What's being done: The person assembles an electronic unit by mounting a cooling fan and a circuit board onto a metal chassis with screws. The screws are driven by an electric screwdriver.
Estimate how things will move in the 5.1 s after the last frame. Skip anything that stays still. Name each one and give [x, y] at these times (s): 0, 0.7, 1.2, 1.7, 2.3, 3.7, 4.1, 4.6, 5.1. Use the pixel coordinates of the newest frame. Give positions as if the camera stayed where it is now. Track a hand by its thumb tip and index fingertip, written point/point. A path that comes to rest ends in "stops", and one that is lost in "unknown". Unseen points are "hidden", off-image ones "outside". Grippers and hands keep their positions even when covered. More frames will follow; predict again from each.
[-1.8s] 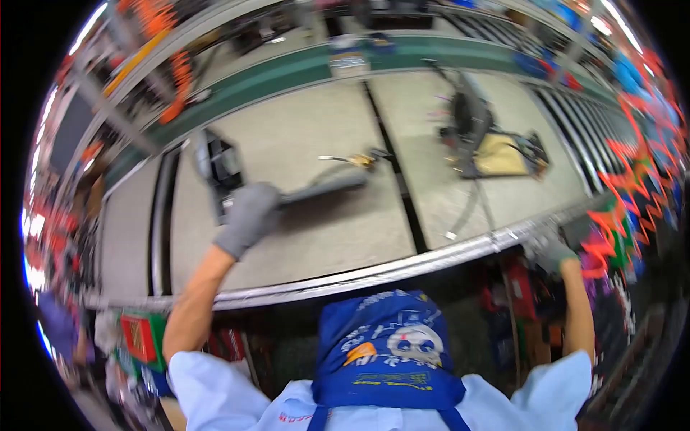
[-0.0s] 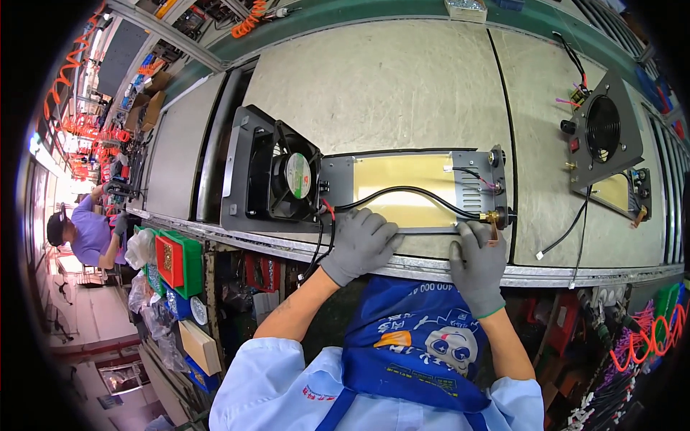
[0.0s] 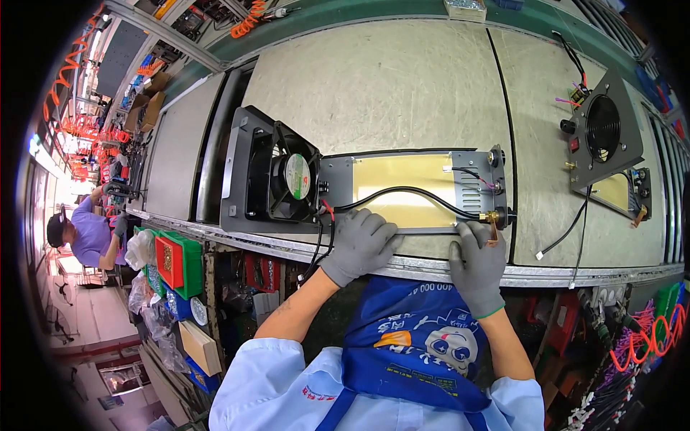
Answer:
grey metal chassis with cooling fan: [361, 189] [362, 189] [368, 182] [362, 172] [363, 181] [364, 162] [362, 172] [375, 156] [372, 151]
left hand: [397, 239]/[392, 233] [399, 238]/[394, 230] [386, 235]/[384, 229] [385, 232]/[381, 226] [393, 233]/[387, 228] [367, 208]/[360, 204] [331, 245]/[319, 234] [237, 328]/[225, 327] outside
right hand: [458, 244]/[462, 224] [461, 247]/[464, 228] [441, 259]/[448, 240] [454, 262]/[459, 248] [489, 245]/[501, 228] [473, 209]/[475, 193] [483, 228]/[490, 224] [459, 182]/[473, 171] [463, 165]/[470, 167]

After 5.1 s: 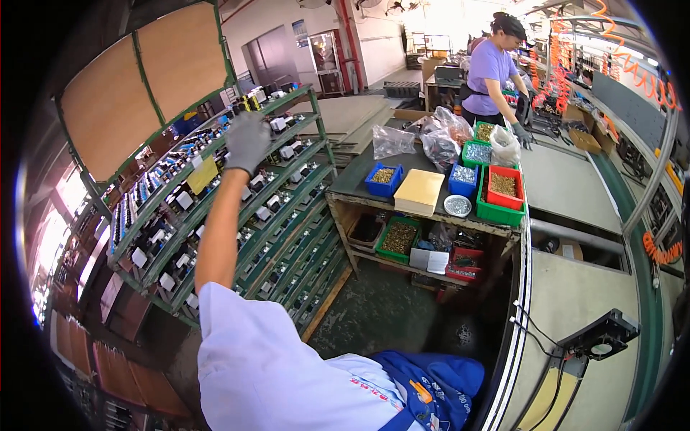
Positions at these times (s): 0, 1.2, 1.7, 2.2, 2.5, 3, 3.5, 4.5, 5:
small circuit board: hidden [309, 91] [535, 305] [518, 414] [517, 415] [524, 411] [511, 413] [519, 405] [521, 403]
left hand: [265, 123]/[260, 118] [299, 98]/[303, 95] [541, 325]/[554, 315] [529, 425]/[540, 426] [530, 425]/[540, 422] [538, 419]/[560, 406] [525, 420]/[547, 415] stops
right hand: outside outside outside outside outside outside/[522, 427] [527, 430]/outside stops

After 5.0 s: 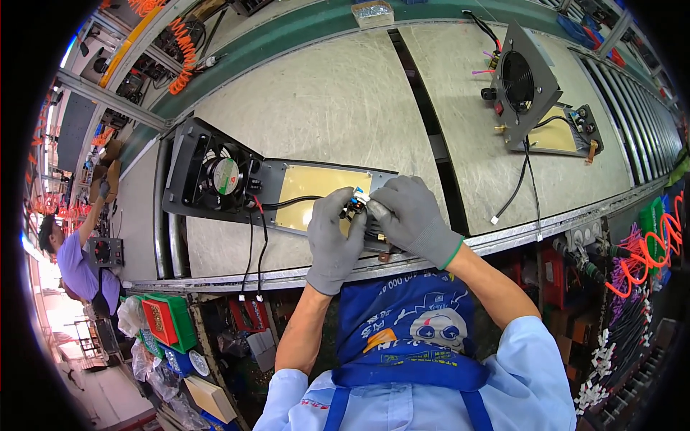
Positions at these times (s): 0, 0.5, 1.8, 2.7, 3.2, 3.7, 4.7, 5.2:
small circuit board: [355, 203] [359, 203] [368, 187] [392, 182] [389, 191] [397, 198] stops
power screwdriver with green collar: [583, 262] [583, 262] [583, 262] [583, 262] [600, 271] hidden hidden [605, 228]
left hand: [361, 216]/[350, 191] [361, 215]/[353, 191] [376, 205]/[363, 174] [395, 194]/[385, 172] [373, 195]/[376, 178] [257, 246]/[249, 233] [213, 418]/[205, 417] [170, 259]/[167, 252]
right hand: [375, 208]/[375, 200] [375, 209]/[376, 202] [393, 191]/[395, 183] [554, 268]/[551, 264] [558, 253]/[566, 243] [510, 187]/[506, 175] [539, 169]/[538, 157] [525, 186]/[536, 172]

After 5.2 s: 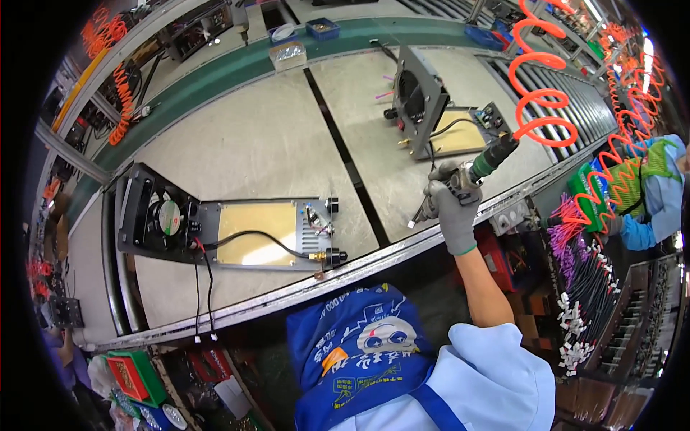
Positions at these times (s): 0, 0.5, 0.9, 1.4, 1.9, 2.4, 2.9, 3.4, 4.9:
power screwdriver with green collar: [466, 181] [465, 181] [460, 189] [484, 196] [460, 200] [507, 223] [528, 234] [546, 210] [292, 119]
left hand: [126, 313]/[122, 307] [166, 288]/[165, 284] [249, 292]/[248, 291] [371, 270]/[373, 283] [368, 261]/[374, 263] [367, 258]/[374, 258] [366, 261]/[374, 266] [343, 255]/[358, 265] [317, 241]/[305, 213]
right hand: [432, 186]/[440, 172] [415, 191]/[417, 178] [400, 191]/[411, 171] [411, 199]/[422, 187] [400, 208]/[410, 193] [407, 238]/[426, 218] [420, 257]/[435, 233] [430, 263]/[451, 230] [330, 176]/[342, 145]

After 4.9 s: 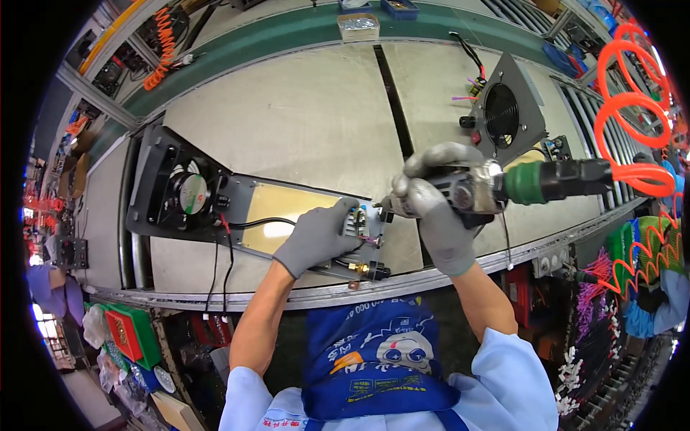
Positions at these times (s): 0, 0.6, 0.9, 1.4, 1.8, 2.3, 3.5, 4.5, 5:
small circuit board: [357, 221] [366, 223] [365, 223] [373, 226] [375, 223] [369, 225] [370, 213] [360, 224] [360, 224]
power screwdriver with green collar: [480, 189] [446, 173] [427, 173] [404, 170] [404, 166] [390, 165] [390, 148] [487, 246] [467, 252]
left hand: [360, 242]/[353, 206] [360, 246]/[361, 207] [359, 244]/[360, 206] [359, 245]/[359, 212] [371, 251]/[356, 219] [360, 245]/[360, 213] [365, 231]/[362, 198] [329, 241]/[344, 233] [328, 239]/[348, 250]
right hand: [409, 191]/[431, 159] [381, 185]/[398, 152] [369, 190]/[381, 157] [352, 189]/[355, 166] [359, 182]/[355, 158] [343, 186]/[344, 164] [353, 169]/[355, 149] [430, 242]/[459, 196] [407, 243]/[435, 201]

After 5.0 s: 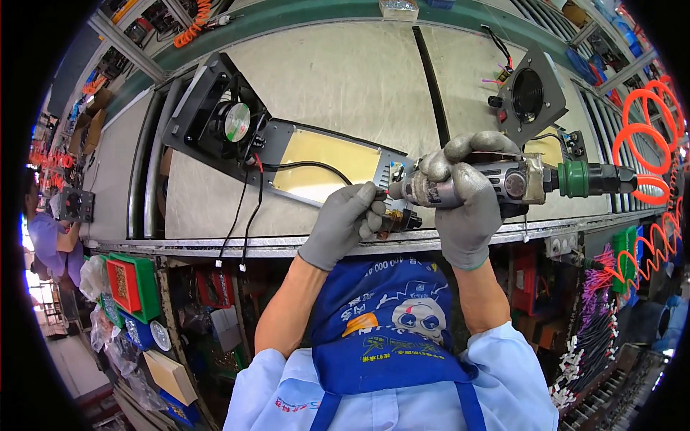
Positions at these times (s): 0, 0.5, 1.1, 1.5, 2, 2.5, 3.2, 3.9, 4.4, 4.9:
power screwdriver with green collar: [509, 183] [499, 183] [467, 189] [464, 177] [464, 162] [456, 165] [454, 149] [477, 180] [438, 138] [457, 158]
left hand: [366, 184]/[381, 200] [382, 171]/[381, 159] [392, 196]/[406, 160] [394, 194]/[410, 162] [394, 194]/[410, 164] [393, 193]/[408, 162] [393, 188]/[408, 162] [393, 192]/[406, 153] stops
right hand: [458, 173]/[483, 137] [445, 177]/[472, 146] [414, 179]/[432, 158] [414, 170]/[436, 145] [415, 158]/[435, 133] [407, 157]/[424, 135] [405, 153]/[414, 129] [414, 172]/[432, 146] [403, 154]/[408, 136] [406, 160]/[424, 129]

